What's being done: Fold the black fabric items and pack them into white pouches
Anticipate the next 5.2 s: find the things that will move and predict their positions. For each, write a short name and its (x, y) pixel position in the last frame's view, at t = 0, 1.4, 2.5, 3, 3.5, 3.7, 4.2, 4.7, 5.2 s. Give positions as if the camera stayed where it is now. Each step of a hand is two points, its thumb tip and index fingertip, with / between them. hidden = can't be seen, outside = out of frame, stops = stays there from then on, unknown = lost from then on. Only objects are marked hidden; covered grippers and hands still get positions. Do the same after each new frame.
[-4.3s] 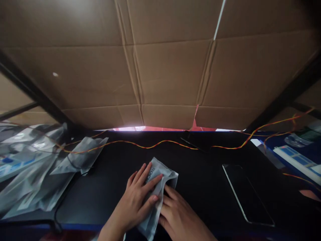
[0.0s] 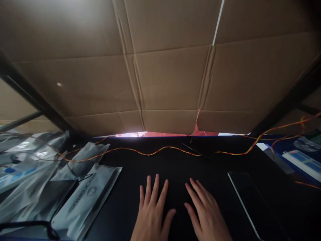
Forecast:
frosted white zip pouch with logo: (89, 201) (92, 194) (160, 207) (158, 208) (151, 205) (149, 204) (149, 204) (150, 205) (157, 208)
left hand: (164, 205)/(168, 184) (103, 193)/(109, 181) (171, 202)/(178, 186) (167, 197)/(176, 182) (157, 185)/(162, 171) (153, 183)/(156, 168) (155, 184)/(160, 169) (155, 182)/(159, 167) (155, 201)/(165, 184)
right hand: (187, 204)/(185, 185) (181, 204)/(183, 183) (187, 209)/(178, 202) unknown

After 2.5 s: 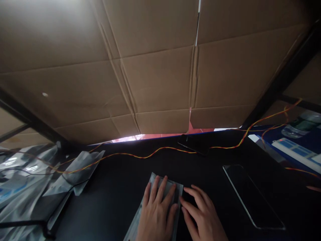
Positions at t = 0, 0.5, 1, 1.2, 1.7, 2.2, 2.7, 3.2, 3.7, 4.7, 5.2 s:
frosted white zip pouch with logo: (158, 209) (157, 210) (149, 208) (147, 207) (148, 207) (149, 208) (155, 210) (148, 209) (95, 205) (94, 202) (94, 202)
black fabric item: hidden hidden hidden hidden hidden hidden hidden hidden (190, 198) (174, 201) (178, 204)
left hand: (170, 202)/(176, 185) (165, 198)/(173, 182) (154, 187)/(159, 172) (150, 186)/(153, 170) (153, 186)/(157, 171) (153, 184)/(156, 168) (154, 203)/(162, 185) (143, 207)/(152, 188) (85, 201)/(101, 188) (153, 214)/(158, 190) (150, 233)/(154, 192)

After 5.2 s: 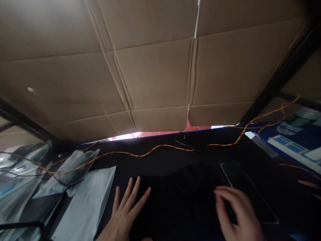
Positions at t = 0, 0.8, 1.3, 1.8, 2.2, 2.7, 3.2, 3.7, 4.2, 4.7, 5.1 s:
black fabric item: (175, 202) (170, 201) (168, 198) (166, 197) (168, 199) (166, 195) (167, 195) (168, 194) (172, 202) (168, 201) (169, 198)
left hand: (147, 232)/(150, 191) (139, 220)/(148, 184) (148, 190)/(150, 171) (151, 197)/(152, 174) (164, 227)/(158, 180) (159, 185)/(156, 164) (159, 210)/(160, 179) (137, 164)/(142, 163) (135, 202)/(142, 193) (129, 215)/(136, 203) (140, 203)/(151, 188)
right hand: (218, 197)/(214, 191) (194, 186)/(196, 164) (186, 182)/(183, 166) (181, 183)/(178, 166) (175, 226)/(173, 179) (172, 179)/(176, 158) (180, 187)/(177, 169) (195, 158)/(191, 158) (207, 189)/(199, 181) (194, 207)/(190, 209) (190, 195)/(186, 191)

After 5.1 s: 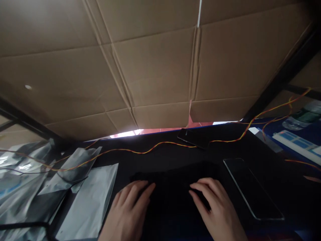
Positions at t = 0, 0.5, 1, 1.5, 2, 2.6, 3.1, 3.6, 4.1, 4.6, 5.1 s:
frosted white zip pouch with logo: (91, 199) (91, 199) (91, 199) (91, 199) (91, 199) (91, 199) (91, 199) (91, 199) (93, 197) (120, 204) (117, 207)
black fabric item: (172, 194) (171, 191) (174, 193) (172, 195) (163, 197) (167, 195) (160, 197) (166, 193) (169, 196) stops
left hand: (144, 199)/(154, 184) (157, 195)/(161, 176) (142, 203)/(145, 182) (140, 204)/(143, 183) (143, 206)/(147, 186) (138, 211)/(144, 190) (142, 211)/(146, 190) (166, 190)/(166, 171) (113, 202)/(110, 187) (138, 202)/(138, 209) (135, 208)/(140, 211)
right hand: (193, 191)/(189, 188) (174, 188)/(167, 171) (211, 179)/(219, 175) (203, 176)/(203, 171) (171, 191)/(166, 176) (191, 177)/(194, 178) (170, 203)/(155, 190) (172, 194)/(165, 175) (196, 197)/(189, 179) (167, 207)/(153, 200) (154, 211)/(144, 208)

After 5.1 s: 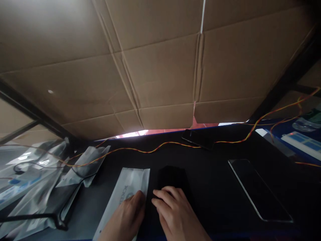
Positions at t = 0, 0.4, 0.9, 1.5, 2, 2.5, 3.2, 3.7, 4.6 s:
frosted white zip pouch with logo: (125, 201) (143, 199) (140, 201) (154, 198) (155, 193) (161, 201) (163, 197) (160, 197) (166, 201)
black fabric item: (174, 194) (174, 194) (189, 196) (187, 203) (182, 201) (187, 207) (188, 202) (179, 204) hidden
left hand: (142, 203)/(146, 206) (146, 200)/(149, 195) (145, 206)/(151, 205) (158, 208)/(167, 211) (161, 213)/(169, 224) (168, 214)/(175, 226) (171, 211)/(179, 216) (172, 201)/(174, 180) (168, 210)/(167, 177)
right hand: (160, 207)/(150, 203) (164, 207)/(153, 197) (186, 201)/(182, 186) (188, 198)/(186, 183) (182, 194)/(179, 175) (181, 196)/(184, 168) (189, 210)/(181, 204) (181, 216)/(166, 206) (183, 212)/(168, 205)

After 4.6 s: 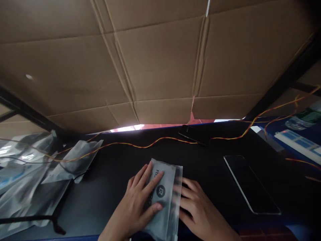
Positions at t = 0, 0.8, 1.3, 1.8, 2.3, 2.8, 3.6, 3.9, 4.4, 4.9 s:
frosted white zip pouch with logo: (161, 197) (160, 196) (158, 196) (161, 205) (120, 190) (92, 192) (92, 192) (92, 192) (92, 192) (118, 190)
left hand: (163, 207)/(163, 173) (162, 214)/(164, 188) (162, 230)/(173, 240) (171, 229)/(168, 212) (124, 192)/(131, 174) (134, 192)/(138, 177) (168, 192)/(169, 171) (169, 190)/(170, 170) (166, 189)/(169, 171) unknown
right hand: (178, 208)/(163, 201) (187, 204)/(178, 208) (184, 220)/(180, 234) (189, 184)/(181, 174) (187, 190)/(184, 173) (186, 191)/(181, 178) (178, 190)/(177, 168) stops

